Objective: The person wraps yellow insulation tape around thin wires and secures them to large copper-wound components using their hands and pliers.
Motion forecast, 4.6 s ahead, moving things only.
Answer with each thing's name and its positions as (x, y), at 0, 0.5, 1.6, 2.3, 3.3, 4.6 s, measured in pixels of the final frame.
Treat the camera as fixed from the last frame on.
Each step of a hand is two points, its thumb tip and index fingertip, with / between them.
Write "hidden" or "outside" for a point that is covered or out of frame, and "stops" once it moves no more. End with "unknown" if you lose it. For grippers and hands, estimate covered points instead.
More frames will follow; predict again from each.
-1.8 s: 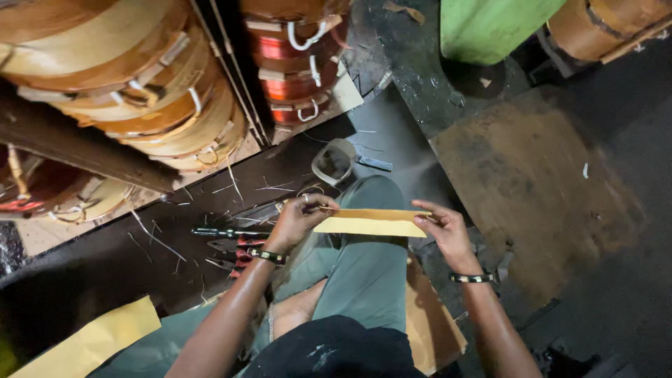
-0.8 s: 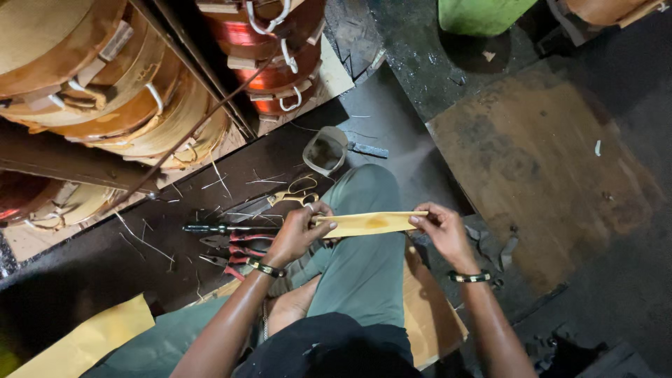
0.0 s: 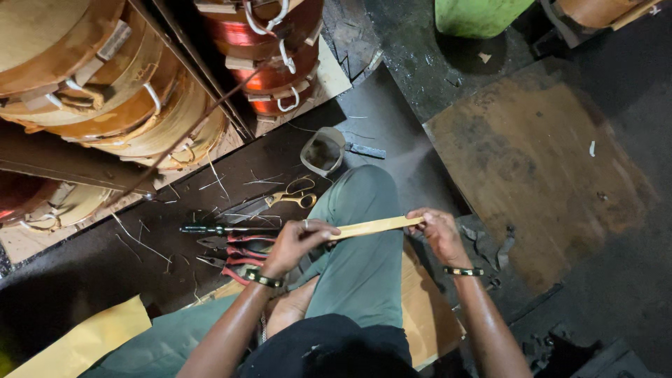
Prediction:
yellow insulation tape strip: (375, 226) (387, 222) (192, 254) (218, 282) (296, 199) (321, 117)
left hand: (327, 235)/(335, 233) (359, 232)/(366, 228) (154, 307)/(169, 287) (182, 238)/(186, 223) (269, 158)/(260, 133) (297, 48)/(281, 48)
right hand: (424, 217)/(410, 217) (415, 205)/(414, 199) (297, 172)/(308, 170) (276, 189)/(277, 164) (291, 158)/(288, 158) (312, 66)/(301, 57)

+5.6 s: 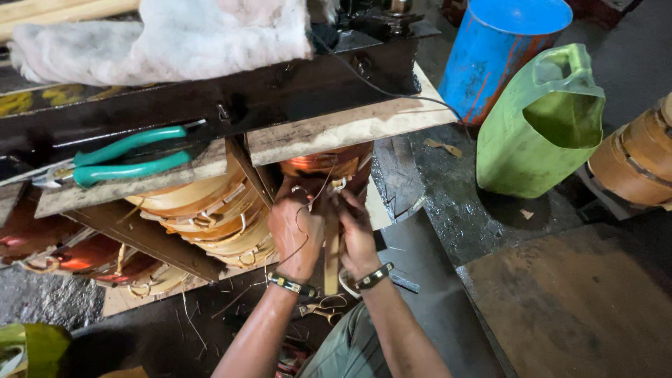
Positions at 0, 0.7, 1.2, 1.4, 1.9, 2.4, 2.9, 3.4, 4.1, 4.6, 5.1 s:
yellow insulation tape strip: (332, 247) (327, 248) (335, 243) (337, 241) (334, 193) (334, 193) (347, 195) (331, 193) (339, 185) (410, 217) (354, 233)
left hand: (318, 196)/(316, 190) (318, 197)/(314, 184) (319, 194)/(319, 183) (320, 197)/(321, 183) (324, 195)/(321, 184) (327, 192)/(325, 178) (333, 187)/(332, 194) (313, 188)/(314, 195) (315, 206)/(316, 198) (326, 209)/(326, 192) (321, 201)/(318, 192)
right hand: (338, 206)/(333, 193) (335, 202)/(331, 191) (337, 204)/(329, 193) (340, 210)/(337, 196) (343, 201)/(339, 190) (339, 201)/(333, 193) (353, 189)/(346, 182) (336, 195)/(330, 192) (339, 199)/(334, 191) (346, 202)/(346, 200) (354, 199)/(359, 213)

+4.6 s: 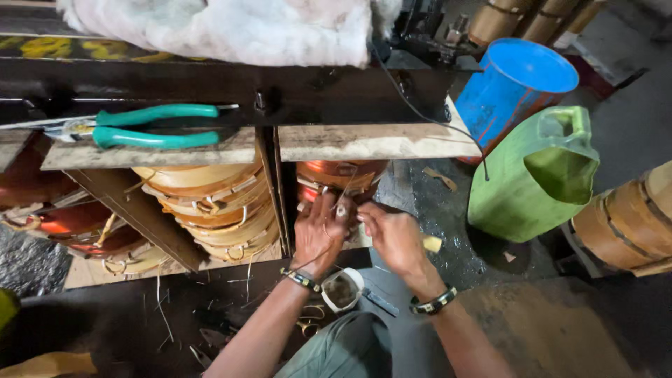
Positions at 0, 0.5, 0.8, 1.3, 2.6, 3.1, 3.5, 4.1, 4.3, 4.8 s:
yellow insulation tape strip: (420, 240) (366, 246) (324, 188) (349, 181) (369, 253) (336, 230) (328, 180) (357, 184) (352, 194) (348, 256)
left hand: (340, 218)/(344, 202) (339, 209)/(339, 200) (343, 204)/(318, 201) (344, 219)/(336, 204) (362, 214)/(368, 227) (343, 211)/(344, 199) (338, 198)/(341, 201) (349, 219)/(343, 199) (341, 219)/(332, 213) (351, 220)/(352, 233)
right hand: (362, 215)/(361, 213) (373, 213)/(374, 227) (362, 219)/(348, 210) (354, 205)/(346, 200) (368, 217)/(356, 199) (363, 201)/(376, 187) (354, 212)/(344, 194) (364, 214)/(351, 199) (359, 212)/(350, 204) (365, 221)/(351, 204)

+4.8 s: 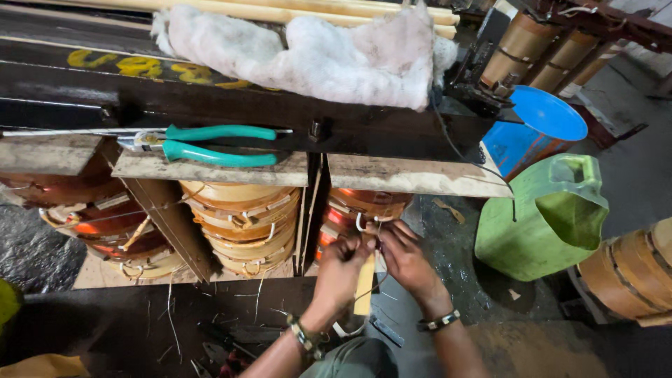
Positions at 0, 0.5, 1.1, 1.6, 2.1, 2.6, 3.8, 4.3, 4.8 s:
yellow insulation tape strip: (365, 278) (360, 206) (361, 233) (362, 240) (358, 255) (364, 228) (356, 238) (379, 220) (362, 227)
left hand: (371, 243)/(371, 256) (364, 226)/(364, 224) (355, 235)/(356, 227) (362, 249)/(349, 247) (348, 233)/(355, 231) (362, 225)/(361, 227) (354, 226)/(354, 234) (359, 226)/(357, 224) (350, 230)/(358, 224)
right hand: (383, 245)/(372, 228) (375, 228)/(377, 226) (362, 238)/(358, 220) (368, 238)/(363, 230) (373, 243)/(374, 229) (371, 245)/(371, 226) (362, 245)/(368, 226) (368, 240)/(384, 232) (361, 233)/(365, 224)

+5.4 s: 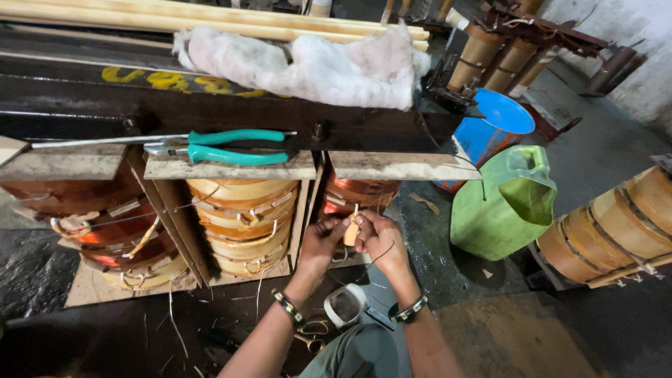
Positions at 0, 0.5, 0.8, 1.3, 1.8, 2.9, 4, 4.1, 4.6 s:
yellow insulation tape strip: (351, 232) (351, 221) (361, 220) (361, 218) (374, 215) (345, 220) stops
left hand: (348, 220)/(350, 224) (343, 220)/(343, 220) (351, 215)/(351, 210) (357, 216)/(355, 214) (357, 214)/(355, 214) (349, 220)/(351, 223) (339, 225)/(343, 230) (338, 226)/(342, 228) (338, 226)/(340, 225)
right hand: (359, 220)/(353, 223) (366, 227)/(362, 218) (363, 244)/(372, 222) (362, 224)/(360, 220) (364, 245)/(369, 214) (356, 231)/(353, 230) (337, 322)/(342, 318) (336, 319)/(343, 305) (365, 245)/(361, 236)

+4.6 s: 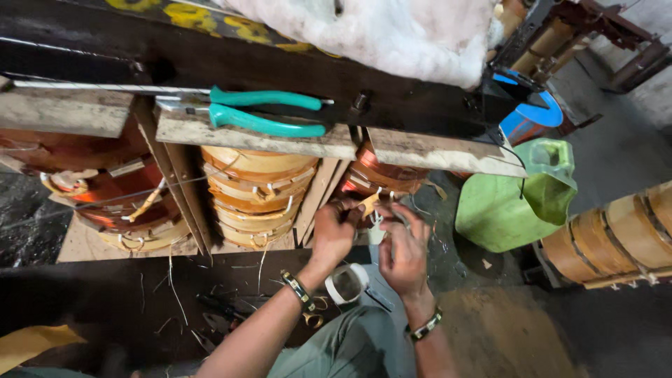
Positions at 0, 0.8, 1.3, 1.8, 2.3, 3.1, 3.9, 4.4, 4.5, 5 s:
yellow insulation tape strip: (369, 204) (374, 205) (382, 202) (386, 201) (378, 202) (385, 203) (379, 201) (385, 204) (380, 203) (376, 203)
left hand: (359, 209)/(360, 208) (366, 212)/(371, 199) (380, 206)/(381, 200) (380, 203)/(379, 200) (375, 209)/(376, 203) (380, 213)/(378, 209) (383, 209)/(379, 200) (381, 210)/(382, 205) (378, 211)/(379, 206) (373, 228)/(379, 225)
right hand: (391, 237)/(389, 227) (375, 213)/(374, 198) (384, 201)/(390, 200) (393, 214)/(398, 208) (378, 229)/(389, 215) (390, 219)/(391, 202) (391, 207)/(389, 201) (393, 224)/(399, 210) (390, 221)/(392, 203) (383, 210)/(385, 203)

